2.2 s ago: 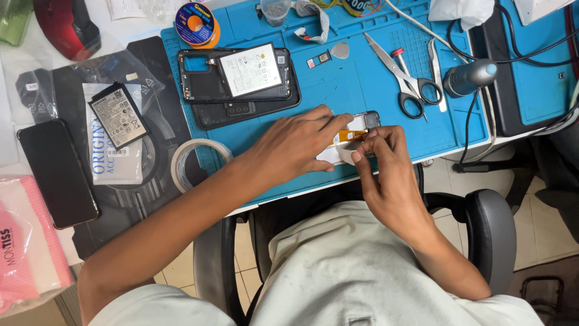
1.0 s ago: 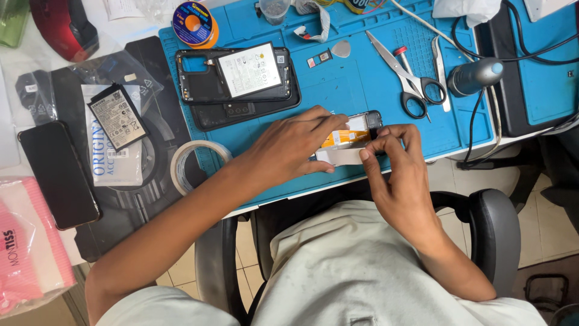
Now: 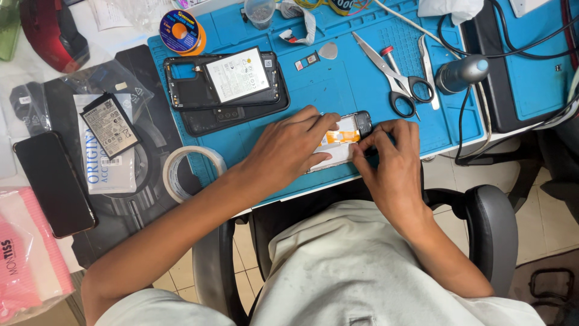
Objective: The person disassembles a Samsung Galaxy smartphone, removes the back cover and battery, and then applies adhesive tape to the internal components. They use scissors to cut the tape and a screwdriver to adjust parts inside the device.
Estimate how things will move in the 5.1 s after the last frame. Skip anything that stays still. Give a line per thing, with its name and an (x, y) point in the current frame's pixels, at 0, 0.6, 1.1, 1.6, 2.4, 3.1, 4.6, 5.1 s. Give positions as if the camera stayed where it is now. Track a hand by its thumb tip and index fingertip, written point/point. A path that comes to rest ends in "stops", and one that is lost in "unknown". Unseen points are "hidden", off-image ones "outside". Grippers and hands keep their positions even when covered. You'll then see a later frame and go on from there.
opened smartphone with orange flex cable: (335, 142) (332, 142) (334, 131) (331, 130) (328, 134) (312, 138) (320, 112) (309, 141)
strip of white adhesive tape: (335, 155) (338, 150) (338, 150) (338, 150) (338, 150) (307, 151) hidden hidden
left hand: (327, 161)/(334, 120) (330, 159)/(337, 113) (341, 152)/(342, 100) (336, 149)/(337, 99) (317, 141)/(332, 99) (293, 156)/(298, 117) (349, 138)/(348, 115) (305, 159)/(293, 140)
right hand: (354, 151)/(364, 146) (372, 149)/(383, 136) (343, 171)/(357, 150) (335, 172)/(352, 148) (338, 161)/(349, 149) (320, 174)/(318, 149) unknown

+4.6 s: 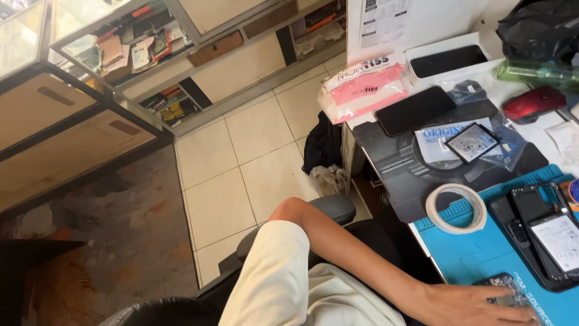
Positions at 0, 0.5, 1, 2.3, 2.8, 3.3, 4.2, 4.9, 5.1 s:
opened smartphone with orange flex cable: (508, 294) (495, 294) (513, 309) (515, 313) stops
left hand: outside (478, 294)/(495, 278) (496, 299)/(519, 293) (474, 304)/(508, 299) (475, 303)/(507, 294) (471, 305)/(498, 295) (473, 306)/(502, 294) (471, 303)/(495, 288) (472, 305)/(495, 292)

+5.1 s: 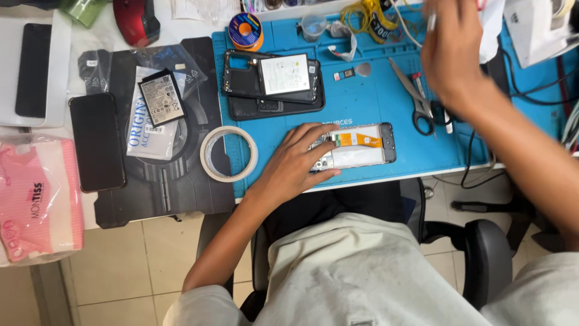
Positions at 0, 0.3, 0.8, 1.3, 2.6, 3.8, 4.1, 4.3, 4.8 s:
silver precision knife: (432, 22) (425, 170) (389, 137) (347, 93) (340, 105) (339, 108) (338, 109) (337, 108) (341, 98)
right hand: (440, 24)/(432, 8) (426, 169)/(427, 157) (384, 140)/(400, 128) (345, 94)/(344, 79) (338, 114)/(335, 97) (338, 117)/(335, 101) (339, 116)/(333, 102) (337, 115)/(333, 100) (339, 104)/(333, 86)

